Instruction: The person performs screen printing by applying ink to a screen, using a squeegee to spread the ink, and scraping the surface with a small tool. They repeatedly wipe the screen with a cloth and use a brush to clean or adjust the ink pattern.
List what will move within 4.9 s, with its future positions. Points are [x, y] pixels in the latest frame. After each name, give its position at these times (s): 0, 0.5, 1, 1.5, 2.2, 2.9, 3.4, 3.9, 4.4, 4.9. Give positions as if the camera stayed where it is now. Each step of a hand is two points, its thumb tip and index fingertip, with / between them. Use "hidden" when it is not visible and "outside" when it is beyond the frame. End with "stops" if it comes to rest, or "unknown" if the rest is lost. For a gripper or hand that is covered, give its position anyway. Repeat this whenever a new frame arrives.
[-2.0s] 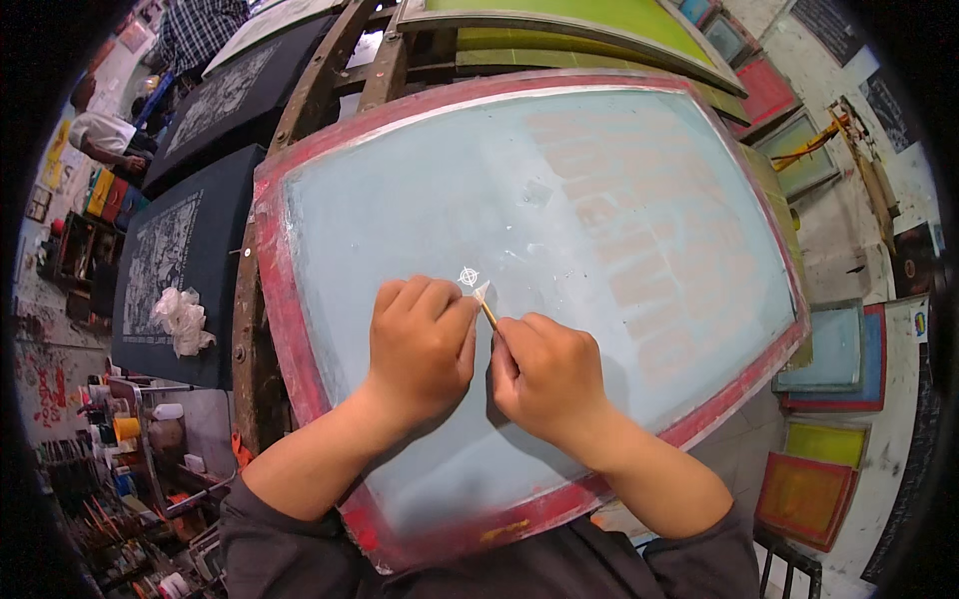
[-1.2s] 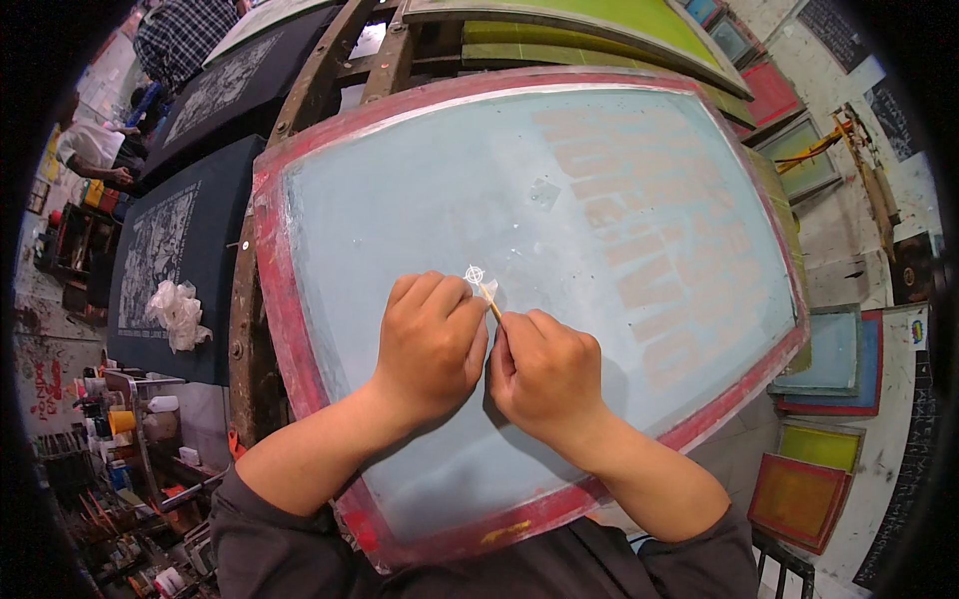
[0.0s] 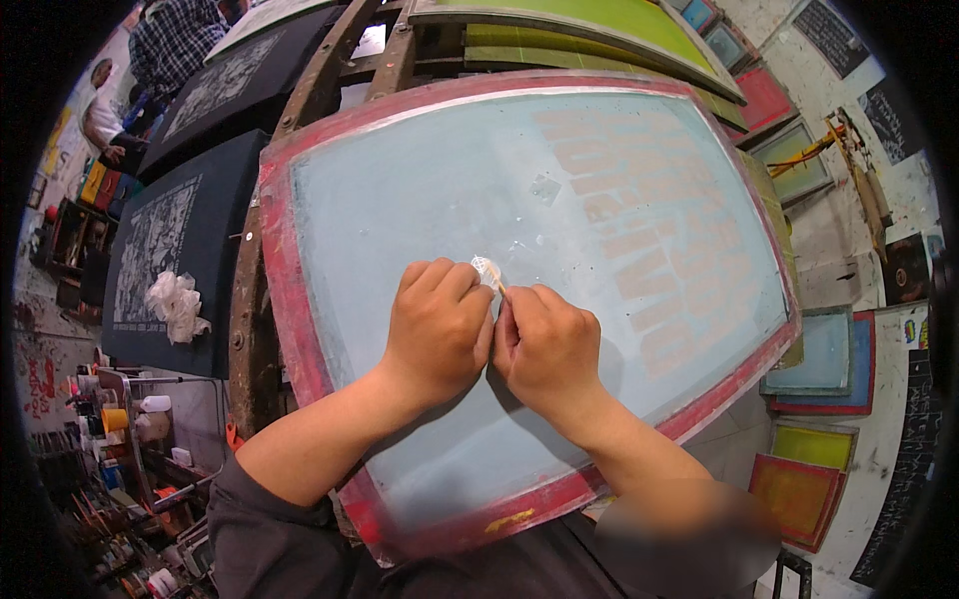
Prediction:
thin wooden stick: [502, 291] [500, 284] [499, 277] [509, 255] [503, 280] [501, 290] [505, 280] [522, 263] [509, 235] [516, 227]
small piece of translucent tape: [487, 273] [487, 270] [486, 267] [480, 258] [465, 240] [459, 220] [407, 134] [171, 325] [274, 529] [242, 507]
left hand: [480, 311]/[478, 311] [480, 307]/[476, 310] [475, 302]/[480, 299] [465, 265]/[463, 262] [446, 237]/[447, 241] [430, 201]/[439, 198] [365, 129]/[370, 128] [155, 350]/[159, 333] [270, 547]/[268, 536] [239, 519]/[239, 508]
right hand: [509, 308]/[512, 309] [503, 304]/[515, 310] [510, 290]/[515, 303] [517, 275]/[522, 282] [518, 300]/[521, 304] [522, 309]/[524, 311] [524, 301]/[526, 303] [537, 275]/[534, 272] [525, 250]/[521, 243] [535, 241]/[530, 235]

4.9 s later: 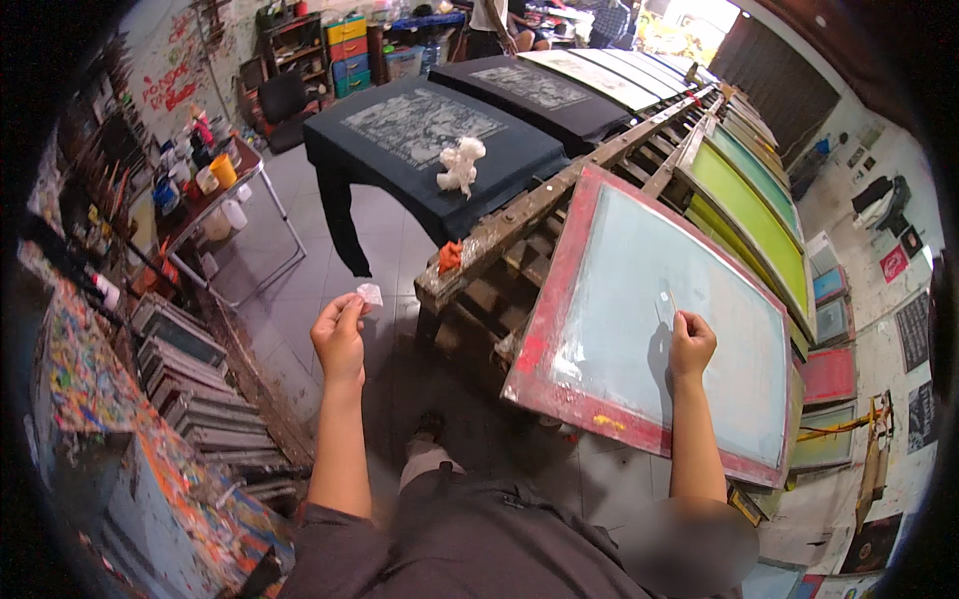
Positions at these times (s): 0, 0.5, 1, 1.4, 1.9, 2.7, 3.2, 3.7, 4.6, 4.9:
thin wooden stick: [674, 305] [697, 330] [695, 333] [693, 326] [703, 321] [704, 318] [509, 262] [475, 268] hidden hidden
small piece of translucent tape: [369, 295] [440, 152] [472, 185] hidden hidden hidden hidden hidden hidden hidden
small orange rag: [450, 256] [450, 256] [450, 256] [450, 256] [454, 254] [440, 229] [385, 264] [375, 272] [681, 501] [725, 545]
crumpled white wad: [460, 165] [460, 165] [475, 178] [471, 178] [468, 171] stops
left hand: [355, 298]/[360, 295] [428, 152]/[428, 151] [470, 205]/[473, 202] [458, 197]/[460, 188] [454, 271]/[457, 248] [428, 222]/[437, 216] [380, 262]/[389, 256] [372, 274]/[381, 267] [636, 486]/[671, 465] [696, 541]/[729, 517]
right hand: [679, 317]/[676, 316] [699, 335]/[696, 336] [697, 341]/[695, 342] [696, 333]/[693, 333] [701, 330]/[699, 330] [704, 327]/[701, 327] [537, 266]/[533, 258] [499, 261]/[486, 255] [661, 490]/[651, 462] [710, 541]/[716, 525]

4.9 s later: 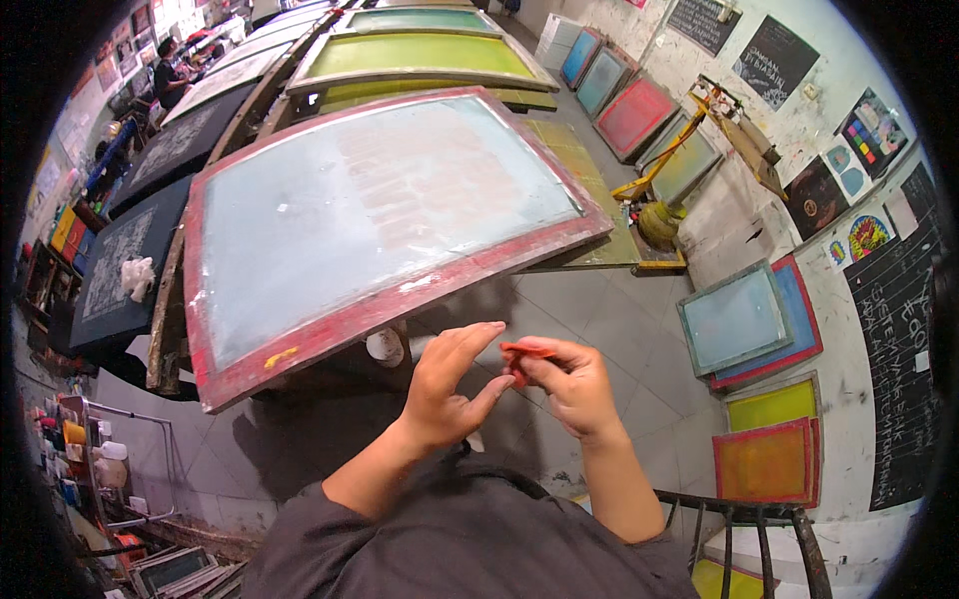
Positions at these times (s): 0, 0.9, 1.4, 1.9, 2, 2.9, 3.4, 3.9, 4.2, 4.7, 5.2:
small orange rag: [520, 359] [630, 194] [622, 155] [556, 121] [550, 114] [560, 131] [636, 98] [708, 50] [388, 76] [311, 189] [317, 155]
left hand: [500, 377]/[497, 326] [583, 253]/[538, 220] [604, 230]/[567, 217] [578, 204]/[545, 208] [571, 206]/[539, 210] [614, 330]/[587, 339] [508, 315]/[463, 306] [254, 269]/[227, 248] [203, 227]/[195, 227] [216, 238]/[207, 233] [227, 236]/[209, 229]
right hand: [524, 360]/[514, 339] [636, 202]/[628, 197] [621, 163]/[611, 158] [557, 134]/[546, 129] [550, 128]/[539, 123] [565, 129]/[556, 122] [641, 94]/[635, 87] [710, 55]/[704, 43] [415, 77]/[406, 68] [342, 185]/[330, 188] [351, 166]/[335, 169]

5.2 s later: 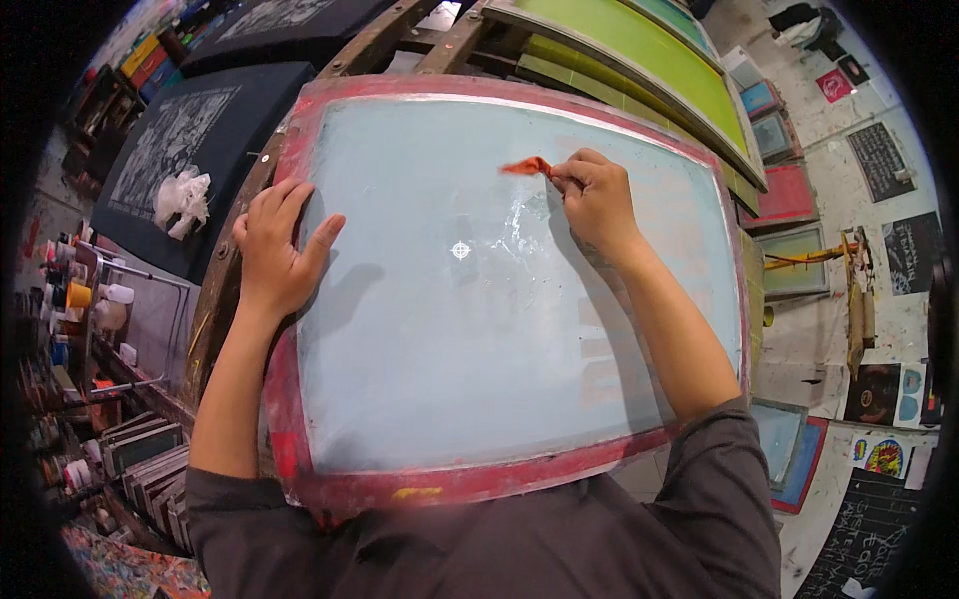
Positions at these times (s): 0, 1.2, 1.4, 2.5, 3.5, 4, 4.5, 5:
small orange rag: [529, 166] [432, 339] [442, 251] [435, 326] [479, 202] [192, 444] outside [111, 398]
left hand: [338, 225]/[307, 190] [344, 217]/[311, 188] [352, 214]/[316, 182] [347, 217]/[311, 188] [340, 202]/[316, 183] [260, 187]/[274, 152] [299, 477]/[295, 444] [196, 329]/[191, 305]
right hand: [560, 199]/[537, 190] [482, 284]/[467, 292] [478, 212]/[460, 214] [480, 284]/[469, 291] [525, 180]/[520, 168] [399, 213]/[366, 177] [318, 460]/[285, 458] [281, 307]/[273, 275]

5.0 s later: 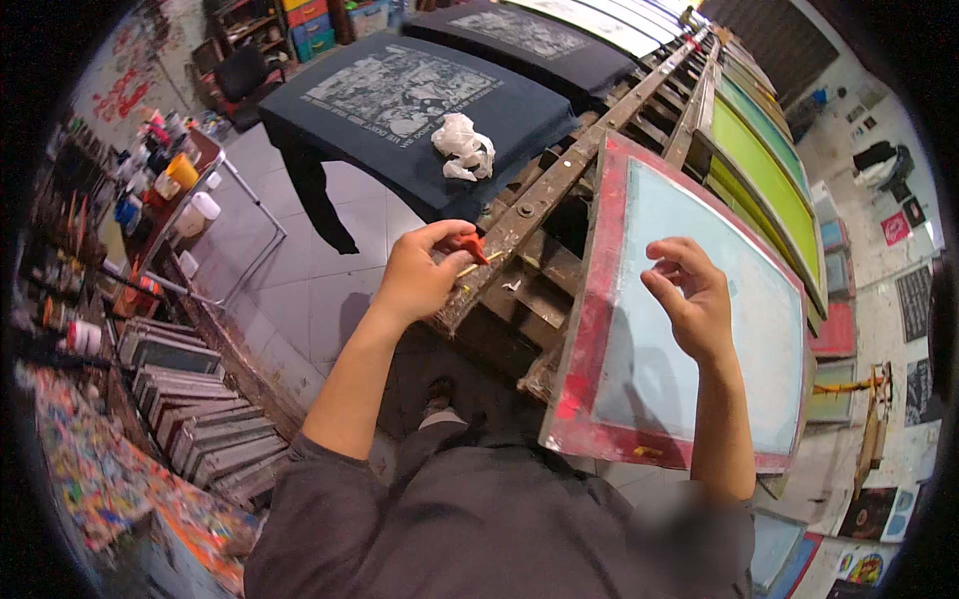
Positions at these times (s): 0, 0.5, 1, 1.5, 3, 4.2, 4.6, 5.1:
thin wooden stick: [482, 264] [472, 273] [621, 268] [462, 300] hidden [256, 169] [312, 399] [580, 534]
small orange rag: [470, 246] [458, 187] [498, 235] stops
left hand: [466, 255]/[471, 232] [464, 205]/[467, 192] [498, 251]/[494, 225] [372, 264]/[361, 251] [145, 257]/[155, 260] [242, 178]/[253, 185] [309, 238]/[327, 247] [460, 240]/[499, 233]
right hand: [644, 277]/[647, 255] [499, 274]/[489, 269] [627, 281]/[628, 272] [495, 316]/[484, 305] [189, 164]/[192, 163] [250, 191]/[256, 188] [307, 404]/[318, 399] [561, 536]/[561, 528]

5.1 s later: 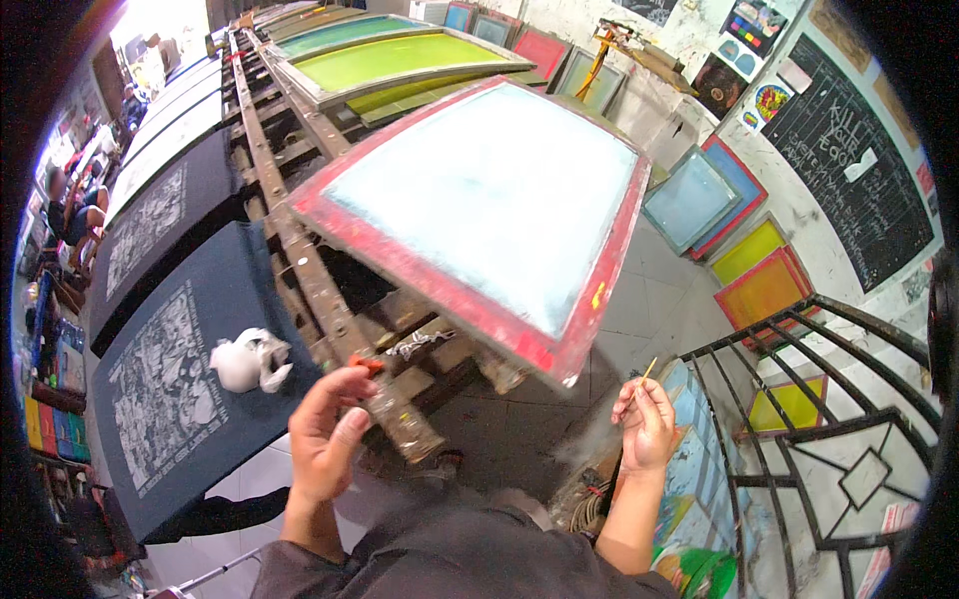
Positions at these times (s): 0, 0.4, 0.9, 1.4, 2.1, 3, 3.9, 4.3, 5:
thin wooden stick: [646, 373] [698, 281] [606, 213] [497, 152] [490, 163] stops
left hand: [362, 413]/[361, 371] [509, 282]/[483, 251] [501, 214]/[470, 201] [484, 216]/[449, 197] [502, 217]/[456, 203] unknown
right hand: [641, 388]/[634, 387] [701, 291]/[693, 281] [655, 173]/[648, 172] [512, 154]/[503, 153] [505, 160]/[500, 160] stops

